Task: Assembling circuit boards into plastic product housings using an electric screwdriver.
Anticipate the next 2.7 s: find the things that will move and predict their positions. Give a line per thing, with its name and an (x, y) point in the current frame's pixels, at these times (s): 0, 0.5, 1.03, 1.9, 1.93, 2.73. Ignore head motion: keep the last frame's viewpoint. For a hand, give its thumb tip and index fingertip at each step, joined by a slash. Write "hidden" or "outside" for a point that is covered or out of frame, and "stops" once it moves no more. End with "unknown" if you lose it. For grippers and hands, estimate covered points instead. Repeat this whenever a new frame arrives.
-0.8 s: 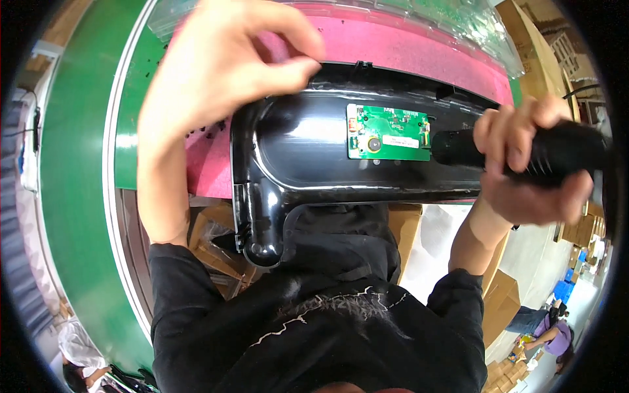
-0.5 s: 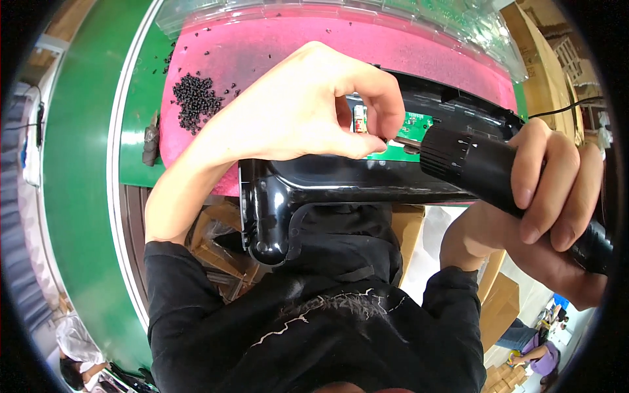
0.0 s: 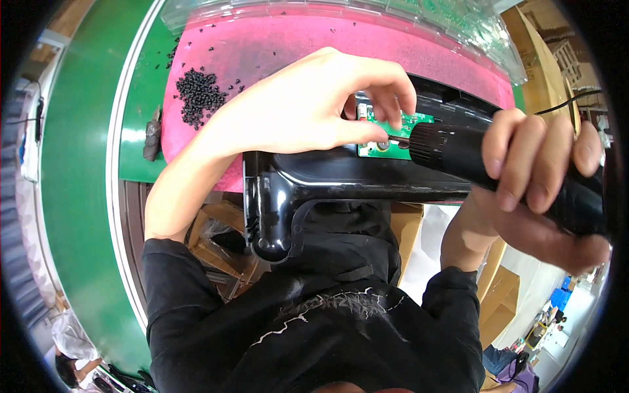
black electric screwdriver: (511, 169) (500, 169) (515, 82) (431, 70) (433, 79) (481, 53)
left hand: (385, 127)/(399, 109) outside unknown
right hand: (576, 292)/(571, 150) (568, 248)/(492, 128) (567, 128)/(457, 51) (394, 109)/(373, 68) (396, 109)/(374, 69) (515, 82)/(502, 66)

